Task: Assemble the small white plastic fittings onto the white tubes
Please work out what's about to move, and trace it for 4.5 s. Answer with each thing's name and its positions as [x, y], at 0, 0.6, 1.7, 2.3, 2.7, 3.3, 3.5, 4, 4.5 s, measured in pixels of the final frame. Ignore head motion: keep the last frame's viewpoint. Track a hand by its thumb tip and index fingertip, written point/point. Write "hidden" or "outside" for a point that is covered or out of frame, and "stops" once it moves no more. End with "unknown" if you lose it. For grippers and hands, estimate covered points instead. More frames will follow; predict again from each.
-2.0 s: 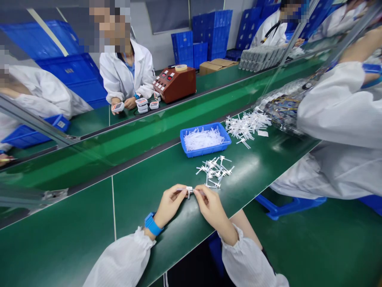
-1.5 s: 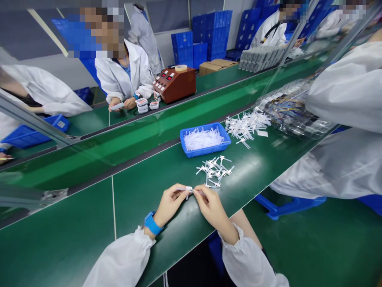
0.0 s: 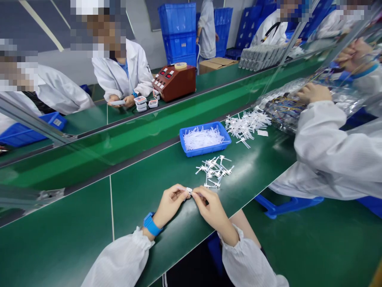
right hand: [194, 194]/[190, 199] [194, 194]/[190, 198] [191, 201]/[193, 212] stops

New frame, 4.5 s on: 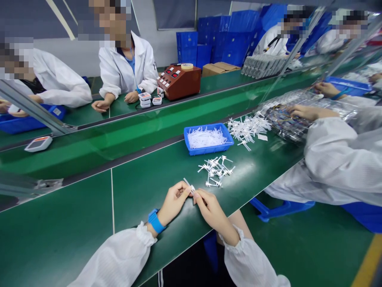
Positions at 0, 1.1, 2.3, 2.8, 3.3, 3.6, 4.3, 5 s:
left hand: [193, 187]/[192, 195] [194, 189]/[194, 195] [194, 189]/[195, 196] [195, 192]/[198, 183] [195, 192]/[196, 184] [195, 192]/[197, 187] [195, 192]/[198, 192] [195, 190]/[197, 189]
right hand: [196, 194]/[197, 206] [196, 194]/[197, 204] [195, 195]/[195, 200] [202, 191]/[197, 190] [199, 194]/[195, 192] [199, 192]/[196, 192] [198, 193]/[195, 195] [197, 194]/[194, 195]

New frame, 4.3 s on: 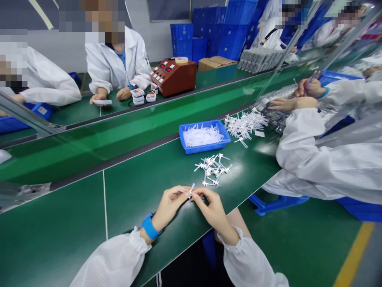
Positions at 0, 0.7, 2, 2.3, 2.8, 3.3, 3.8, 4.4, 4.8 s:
white plastic fitting with tube: hidden hidden hidden hidden hidden hidden [221, 155] [183, 184] [179, 183]
left hand: [191, 194]/[194, 194] [190, 192]/[193, 191] [189, 192]/[190, 194] [188, 191]/[190, 194] [188, 190]/[186, 182] [180, 187]/[188, 184] [183, 190]/[189, 189] [188, 192]/[191, 187] [185, 191]/[189, 194]
right hand: [194, 195]/[191, 197] [192, 195]/[190, 197] [192, 195]/[190, 198] [203, 188]/[196, 186] [197, 198]/[188, 193] [250, 128]/[247, 136] [225, 156]/[225, 159] [192, 184]/[191, 184] [201, 144]/[196, 142]

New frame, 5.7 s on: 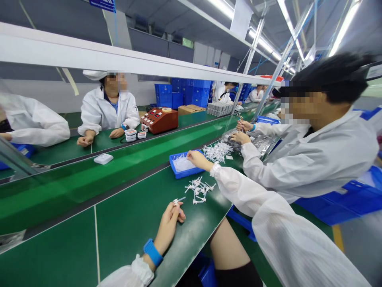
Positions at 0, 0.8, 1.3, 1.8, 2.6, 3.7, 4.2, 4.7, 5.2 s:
white plastic fitting with tube: [176, 202] [151, 195] [148, 196] [151, 196] stops
thin translucent white tube: [186, 158] [162, 203] [164, 197] [167, 197] stops
left hand: [179, 205]/[182, 205] [158, 195]/[160, 202] [161, 196]/[160, 198] [168, 196]/[163, 198] [167, 197]/[161, 203] [167, 198]/[162, 202] [166, 197]/[159, 204] stops
right hand: [188, 159]/[187, 159] [165, 207]/[164, 205] [167, 199]/[167, 197] [168, 200]/[168, 198] [168, 199]/[169, 203] stops

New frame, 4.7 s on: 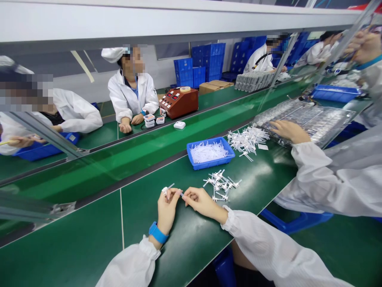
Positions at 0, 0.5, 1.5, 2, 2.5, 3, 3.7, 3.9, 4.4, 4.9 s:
white plastic fitting with tube: [165, 190] [168, 191] [180, 190] stops
left hand: [179, 192]/[173, 198] [180, 192]/[175, 200] [179, 191]/[181, 197] [180, 190]/[182, 198] [181, 191]/[182, 196] [180, 191]/[182, 196] [181, 190]/[183, 197] [181, 190]/[183, 196] [182, 190]/[183, 199] [182, 191]/[184, 194]

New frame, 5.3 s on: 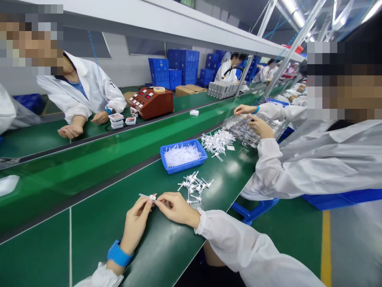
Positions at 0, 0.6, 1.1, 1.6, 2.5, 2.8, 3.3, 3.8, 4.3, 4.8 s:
left hand: [154, 202]/[155, 203] [154, 202]/[155, 203] [155, 202]/[155, 206] [151, 205]/[157, 201] [149, 202]/[153, 197] [151, 200]/[154, 206] [152, 200]/[153, 209] [152, 198]/[151, 216] [151, 198]/[151, 217] [150, 198]/[152, 214]

